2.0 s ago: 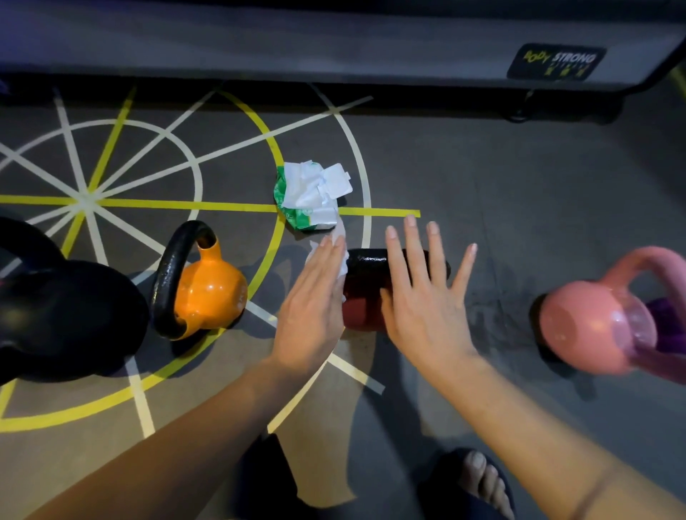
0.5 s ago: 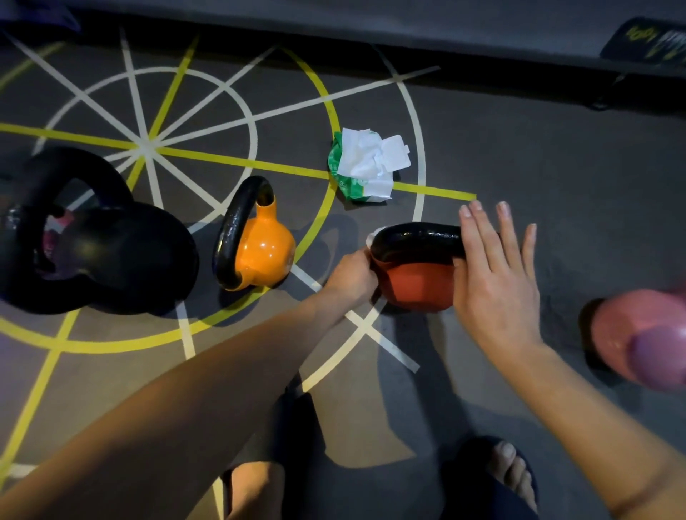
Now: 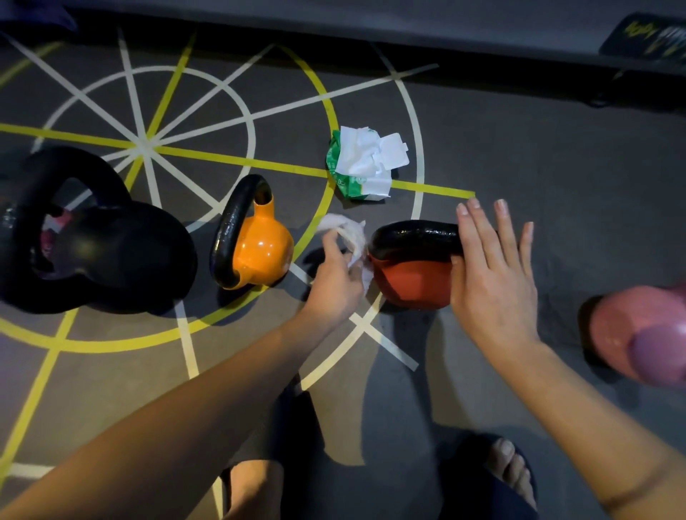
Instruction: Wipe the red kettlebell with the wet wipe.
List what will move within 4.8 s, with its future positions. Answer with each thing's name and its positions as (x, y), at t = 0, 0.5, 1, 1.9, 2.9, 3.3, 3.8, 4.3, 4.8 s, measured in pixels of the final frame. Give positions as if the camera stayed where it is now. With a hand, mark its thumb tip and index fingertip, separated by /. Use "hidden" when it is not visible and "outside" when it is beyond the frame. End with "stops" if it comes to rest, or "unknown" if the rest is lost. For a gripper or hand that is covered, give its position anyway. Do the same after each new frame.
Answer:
white wet wipe: (347, 234) (364, 237) (365, 258) (368, 264) (497, 272) (507, 249) (501, 251) (483, 271) (474, 251)
left hand: (358, 262)/(345, 234) (368, 271)/(371, 256) (368, 267)/(361, 265) (362, 254)/(363, 236) (471, 262)/(446, 270) (485, 200)/(469, 208) (517, 180)/(484, 233) (489, 253)/(482, 248) (450, 201)/(459, 169)
right hand: (468, 252)/(476, 205) (469, 253)/(474, 207) (467, 254)/(473, 207) (451, 271)/(470, 225) (545, 216)/(547, 224) (572, 201)/(546, 220) (529, 238)/(504, 255) (559, 181)/(519, 208) (532, 228)/(537, 195)

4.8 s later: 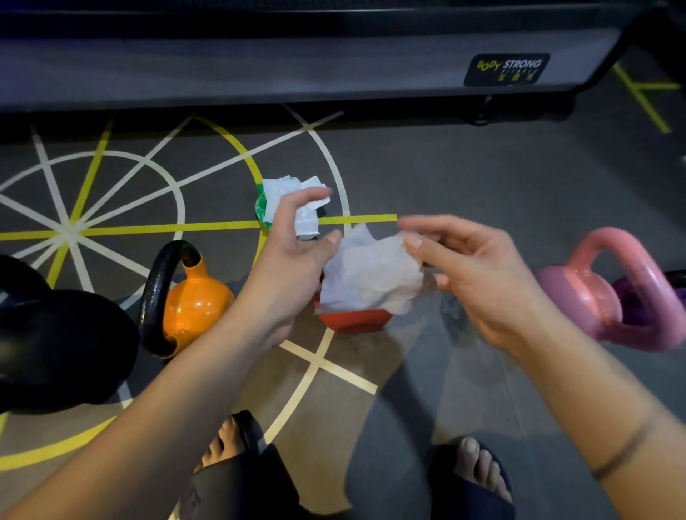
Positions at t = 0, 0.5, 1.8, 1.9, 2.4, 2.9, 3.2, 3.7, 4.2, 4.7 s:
white wet wipe: (369, 272) (388, 267) (360, 290) (359, 298) (414, 328) (383, 300) (378, 285) (385, 278) (397, 286) (388, 276)
left hand: (339, 234)/(340, 205) (352, 268)/(345, 265) (352, 270)/(359, 268) (365, 280)/(368, 277) (347, 240)/(335, 237) (391, 308)/(388, 286) (368, 305)/(369, 284) (384, 289)/(385, 299) (409, 313)/(401, 293) (398, 293)/(397, 280)
right hand: (408, 243)/(405, 215) (409, 275)/(426, 271) (385, 274)/(399, 264) (367, 299)/(375, 287) (419, 323)/(418, 332) (415, 325)/(392, 290) (441, 331)/(417, 306) (438, 332)/(419, 323) (447, 331)/(426, 317) (446, 317)/(426, 303)

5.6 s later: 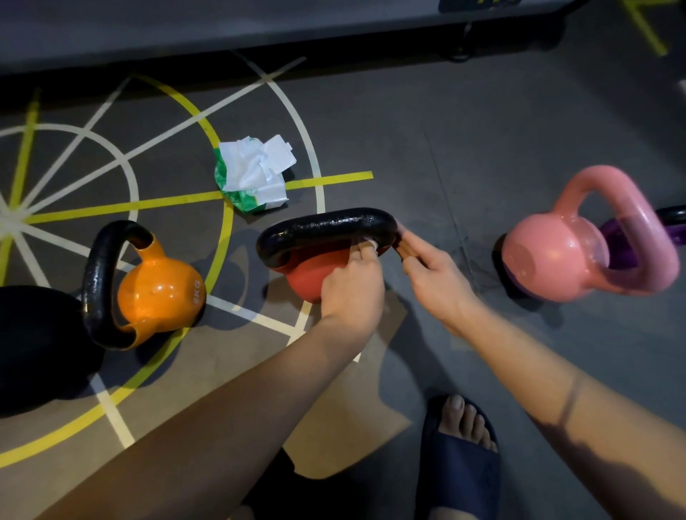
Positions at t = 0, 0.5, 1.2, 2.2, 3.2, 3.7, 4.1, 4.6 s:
left hand: (361, 270)/(364, 242) (366, 251)/(384, 241) (367, 253)/(382, 247) (357, 250)/(350, 236) (355, 261)/(364, 242) (358, 250)/(366, 254) (358, 259)/(367, 247) (366, 252)/(372, 236)

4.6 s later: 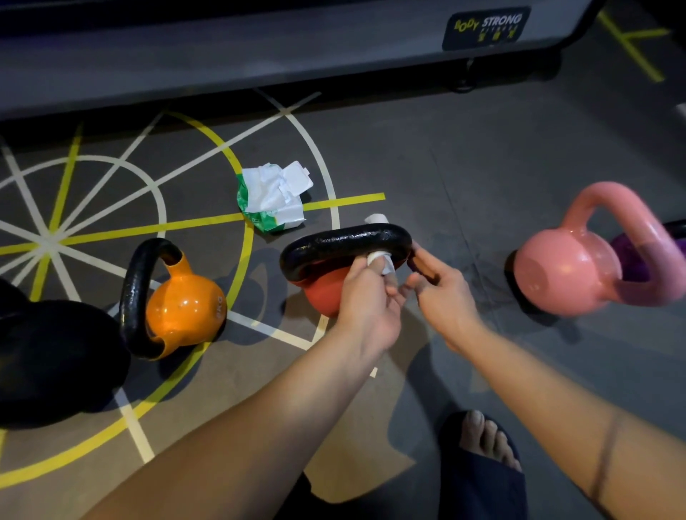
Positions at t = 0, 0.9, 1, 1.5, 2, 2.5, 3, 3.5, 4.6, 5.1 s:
white wet wipe: (378, 257) (321, 264) (324, 264) (332, 263) (369, 257) (324, 268) (321, 270) (318, 269) (316, 272) (302, 279)
left hand: (383, 266)/(389, 250) (323, 268)/(321, 261) (324, 268)/(320, 265) (341, 268)/(329, 268) (375, 263)/(365, 256) (323, 273)/(318, 279) (319, 275)/(330, 275) (300, 271)/(287, 239) (291, 257)/(292, 240) (290, 254)/(290, 242)
right hand: (417, 285)/(405, 240) (422, 287)/(408, 246) (422, 285)/(408, 246) (423, 288)/(405, 249) (404, 302)/(390, 296) (383, 286)/(366, 277) (324, 279)/(319, 275) (327, 273)/(327, 254) (327, 271)/(321, 256) (320, 279)/(305, 283)

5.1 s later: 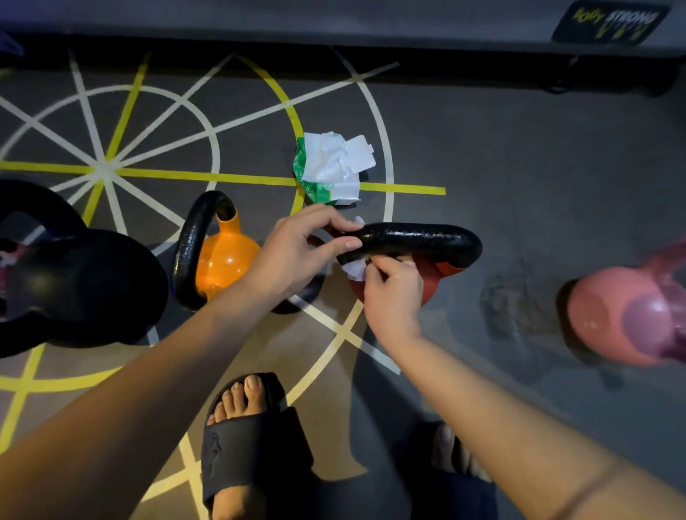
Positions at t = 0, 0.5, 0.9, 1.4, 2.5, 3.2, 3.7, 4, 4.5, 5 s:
right hand: (373, 269)/(357, 270) (376, 263)/(370, 251) (374, 275)/(370, 275) (365, 275)/(371, 272) (375, 279)/(369, 274) (338, 295)/(361, 274) (343, 281)/(359, 270) (350, 312)/(373, 267) (339, 286)/(346, 277) (351, 313)/(364, 264)

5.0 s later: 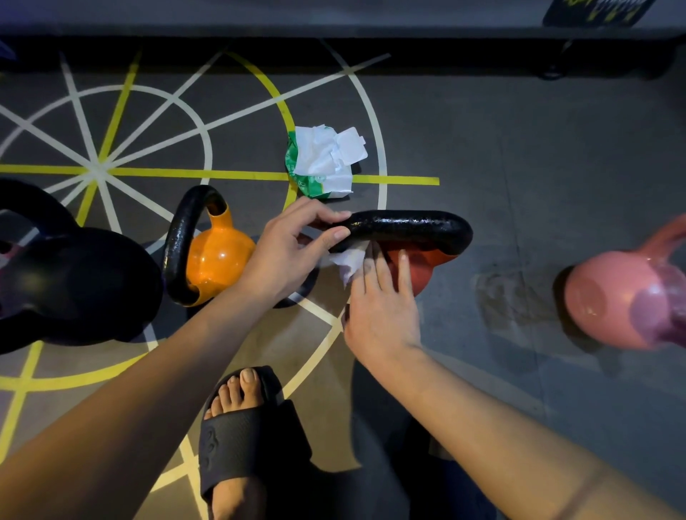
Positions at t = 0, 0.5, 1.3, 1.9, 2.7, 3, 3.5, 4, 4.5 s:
white wet wipe: (349, 259) (356, 256) (417, 254) (423, 256) (448, 250) (448, 249) (443, 256) (464, 250) (470, 244)
left hand: (341, 229)/(346, 213) (344, 230)/(348, 214) (354, 187)/(355, 207) (423, 224)/(428, 231) (467, 222)/(458, 205) (436, 222)/(432, 224) (432, 220)/(421, 223) (444, 212)/(456, 205) (503, 219)/(510, 203)
right hand: (343, 303)/(356, 255) (334, 277)/(341, 270) (436, 272)/(428, 235) (440, 258)/(430, 245) (468, 252)/(471, 251) (475, 253)/(477, 242) (470, 262)/(478, 265) (491, 250)/(488, 237) (473, 238)/(486, 224)

